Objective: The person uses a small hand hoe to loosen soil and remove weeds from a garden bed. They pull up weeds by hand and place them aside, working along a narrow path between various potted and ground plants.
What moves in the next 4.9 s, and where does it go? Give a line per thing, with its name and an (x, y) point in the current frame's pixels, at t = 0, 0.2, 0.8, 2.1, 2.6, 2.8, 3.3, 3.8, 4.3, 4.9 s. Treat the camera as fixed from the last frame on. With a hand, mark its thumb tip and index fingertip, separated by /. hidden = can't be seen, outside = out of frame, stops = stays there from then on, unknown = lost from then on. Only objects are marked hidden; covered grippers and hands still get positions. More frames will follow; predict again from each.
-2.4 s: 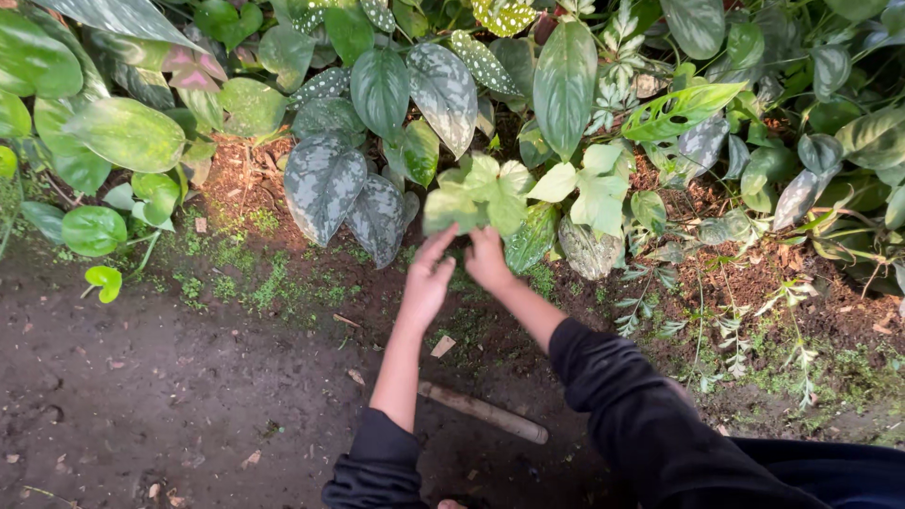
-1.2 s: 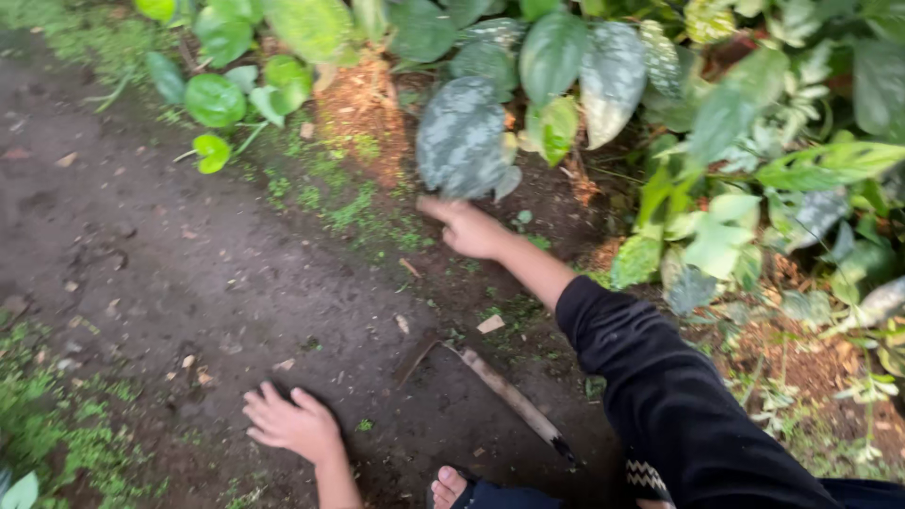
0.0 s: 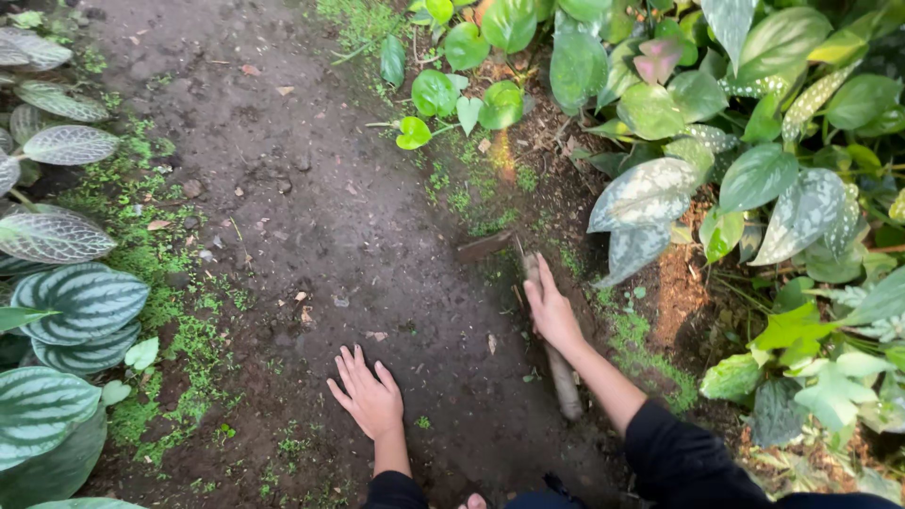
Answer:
small hand hoe with wooden handle: (544, 318) (500, 219) (522, 231) (543, 344) (512, 211) (522, 309) (572, 254) (492, 156) (466, 148) (505, 133)
left hand: (377, 364)/(355, 347) (377, 365)/(354, 348) (373, 366)/(353, 351) (377, 364)/(354, 348) (382, 366)/(360, 350) (387, 367)/(361, 351) (397, 359)/(356, 338) (258, 408)/(222, 384) (336, 317)/(299, 285) (423, 326)/(384, 310)
right hand: (525, 277)/(543, 244) (492, 199)/(510, 164) (516, 201)/(532, 169) (528, 308)/(543, 271) (512, 184)/(539, 151) (511, 273)/(524, 234) (531, 241)/(515, 200) (481, 133)/(498, 106) (454, 140)/(464, 100) (480, 132)/(472, 94)

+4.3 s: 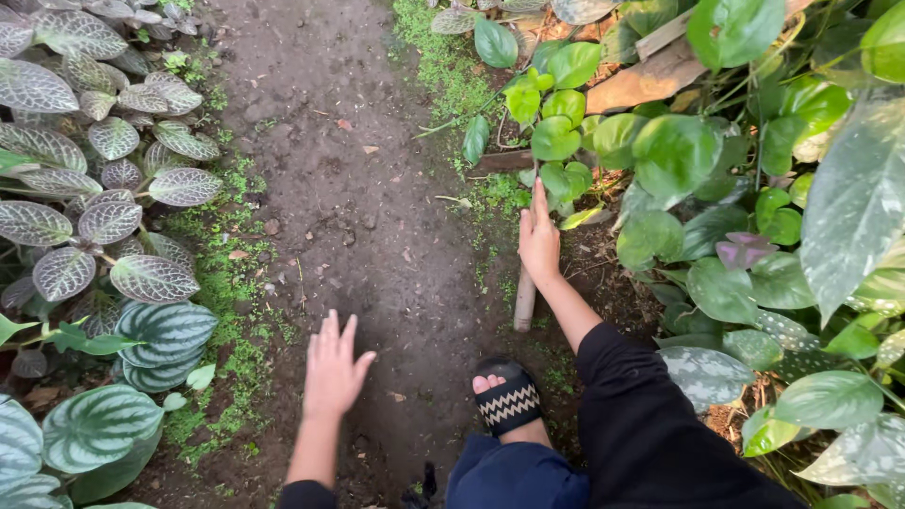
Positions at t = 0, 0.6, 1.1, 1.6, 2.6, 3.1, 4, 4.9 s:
small hand hoe with wooden handle: (532, 235) (578, 232) (580, 227) (579, 236) (541, 274) (598, 325) (564, 234) (525, 261)
left hand: (372, 353)/(348, 316) (452, 371)/(419, 343) (458, 367)/(426, 338) stops
right hand: (525, 212)/(545, 176) (553, 212)/(555, 171) (555, 198)/(546, 153) (568, 205)/(563, 160) (528, 250)/(537, 206) (572, 290)/(583, 249) (563, 203)/(593, 166) (515, 231)/(530, 188)

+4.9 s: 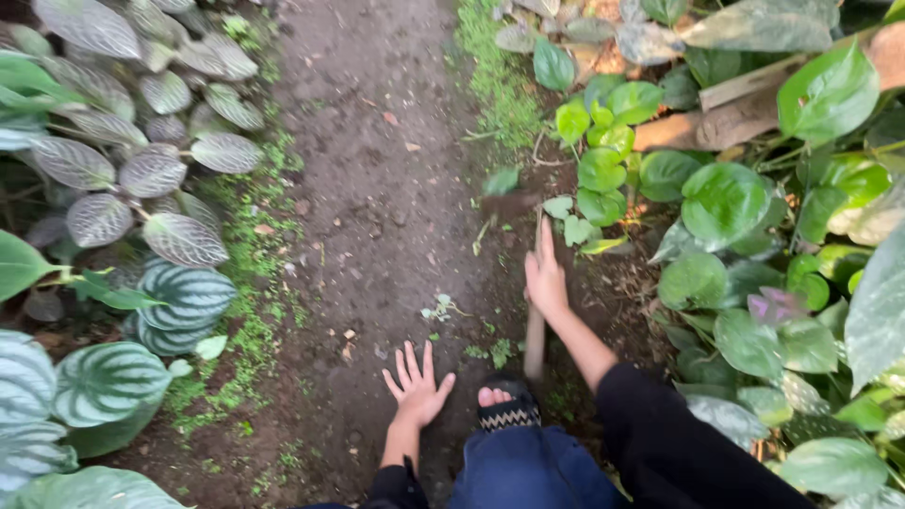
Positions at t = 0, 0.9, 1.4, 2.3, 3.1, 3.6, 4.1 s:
small hand hoe with wooden handle: (539, 283) (538, 283) (532, 180) (548, 164) (550, 190) (557, 171) (545, 302)
left hand: (453, 375)/(425, 343) (455, 379)/(426, 346) (454, 387)/(426, 353) (454, 392)/(429, 361) (456, 390)/(429, 358) (458, 385)/(432, 353) (463, 381)/(438, 349)
right hand: (534, 251)/(555, 213) (523, 255)/(541, 214) (531, 150)/(562, 127) (544, 145)/(572, 105) (543, 169)/(566, 124) (550, 154)/(571, 127) (530, 279)/(546, 235)

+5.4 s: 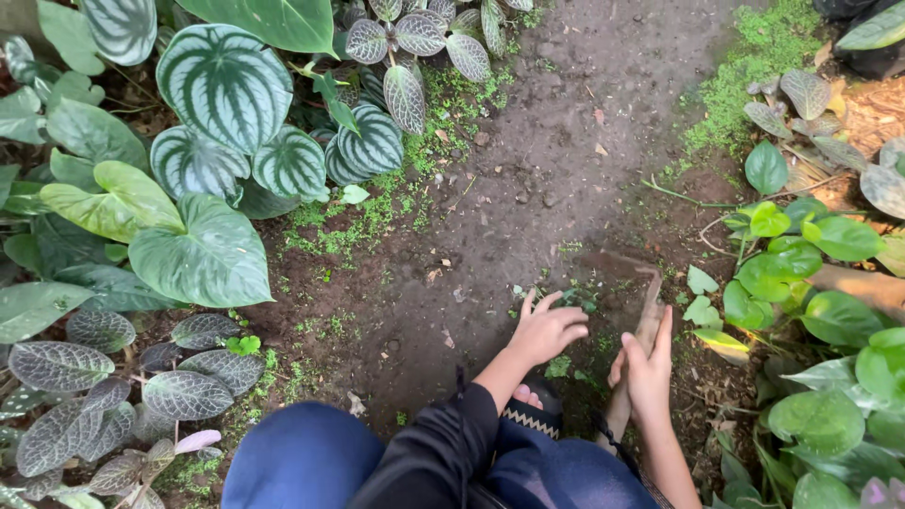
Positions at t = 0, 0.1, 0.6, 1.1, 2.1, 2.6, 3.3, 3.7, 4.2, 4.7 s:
small hand hoe with wooden handle: (639, 351) (629, 338) (510, 223) (453, 236) (431, 300) (464, 291) (464, 258) (507, 160) (484, 201) (475, 233)
left hand: (584, 332)/(583, 319) (570, 323)/(569, 303) (329, 167)/(339, 126) (285, 164)/(311, 130) (281, 188)/(292, 163) (318, 201)/(320, 176) (335, 228)/(339, 205) (370, 298)/(371, 278) (400, 337)/(404, 315) (423, 327)/(430, 307)
right hand: (625, 338)/(667, 308) (621, 307)/(653, 280) (501, 188)/(529, 159) (445, 203)/(468, 167) (412, 263)/(421, 220) (455, 275)/(469, 236) (454, 248)/(471, 208) (501, 136)/(531, 105) (469, 172)/(484, 134) (465, 196)/(482, 156)

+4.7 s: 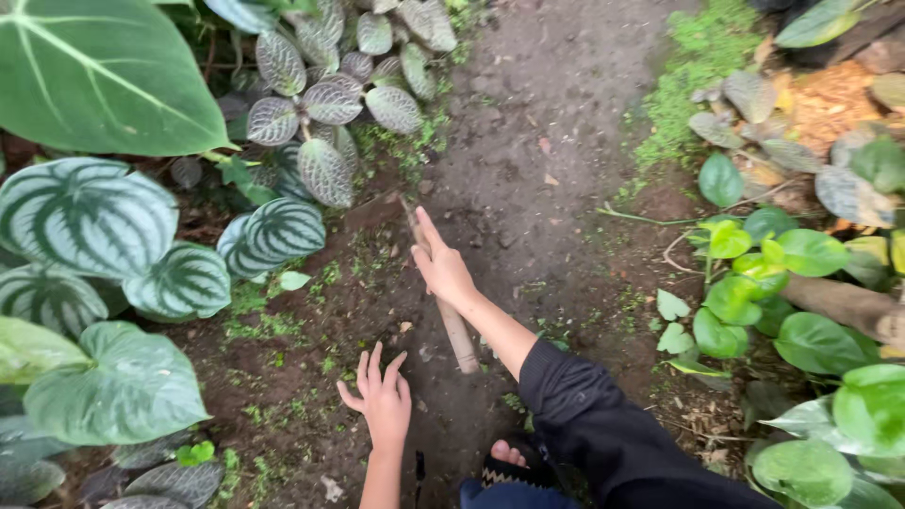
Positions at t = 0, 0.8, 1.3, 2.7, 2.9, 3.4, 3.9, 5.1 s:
small hand hoe with wooden handle: (436, 277) (495, 358) (645, 311) (612, 278) (633, 288) (582, 245) (479, 161) (630, 281)
left hand: (399, 377)/(403, 356) (415, 316)/(409, 302) (423, 281)/(395, 270) (536, 235)/(528, 227) (522, 306)/(577, 288) (352, 73)/(376, 59) (363, 75)/(368, 59) (519, 300)/(545, 259)
right hand: (418, 240)/(430, 197) (477, 358)/(479, 292) (619, 288)/(636, 239) (596, 273)/(621, 267) (614, 287)/(645, 278) (563, 244)/(595, 234) (470, 147)/(489, 119) (629, 272)/(661, 263)

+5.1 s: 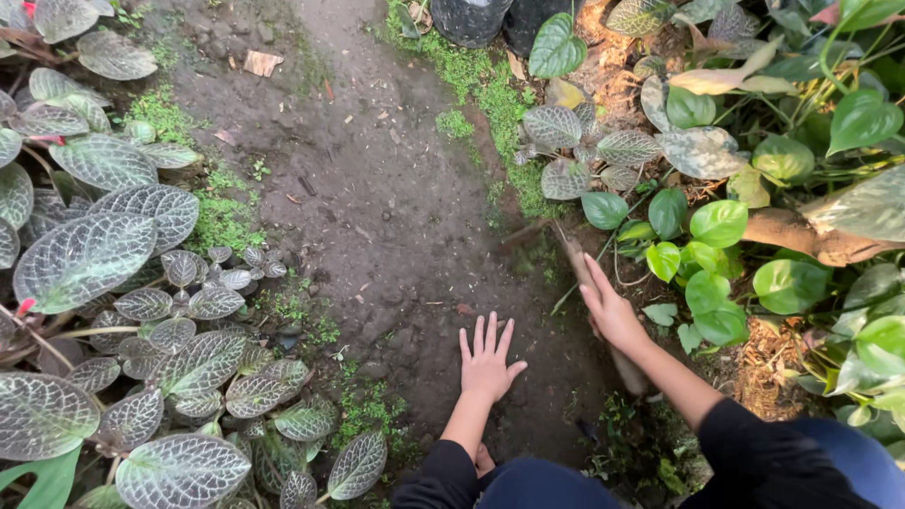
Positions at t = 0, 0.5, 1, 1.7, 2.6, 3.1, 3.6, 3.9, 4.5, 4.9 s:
small hand hoe with wooden handle: (588, 291) (565, 178) (541, 224) (569, 214) (587, 234) (610, 328) (610, 346) (611, 271) (570, 286) (570, 286)
right hand: (582, 289)/(589, 254) (567, 157)/(579, 138) (545, 207)/(554, 186) (561, 204)/(574, 175) (586, 220)/(599, 200) (600, 321)/(618, 288) (593, 332)/(603, 298) (610, 255)/(632, 234) (574, 232)/(575, 222) (567, 190)/(576, 178)

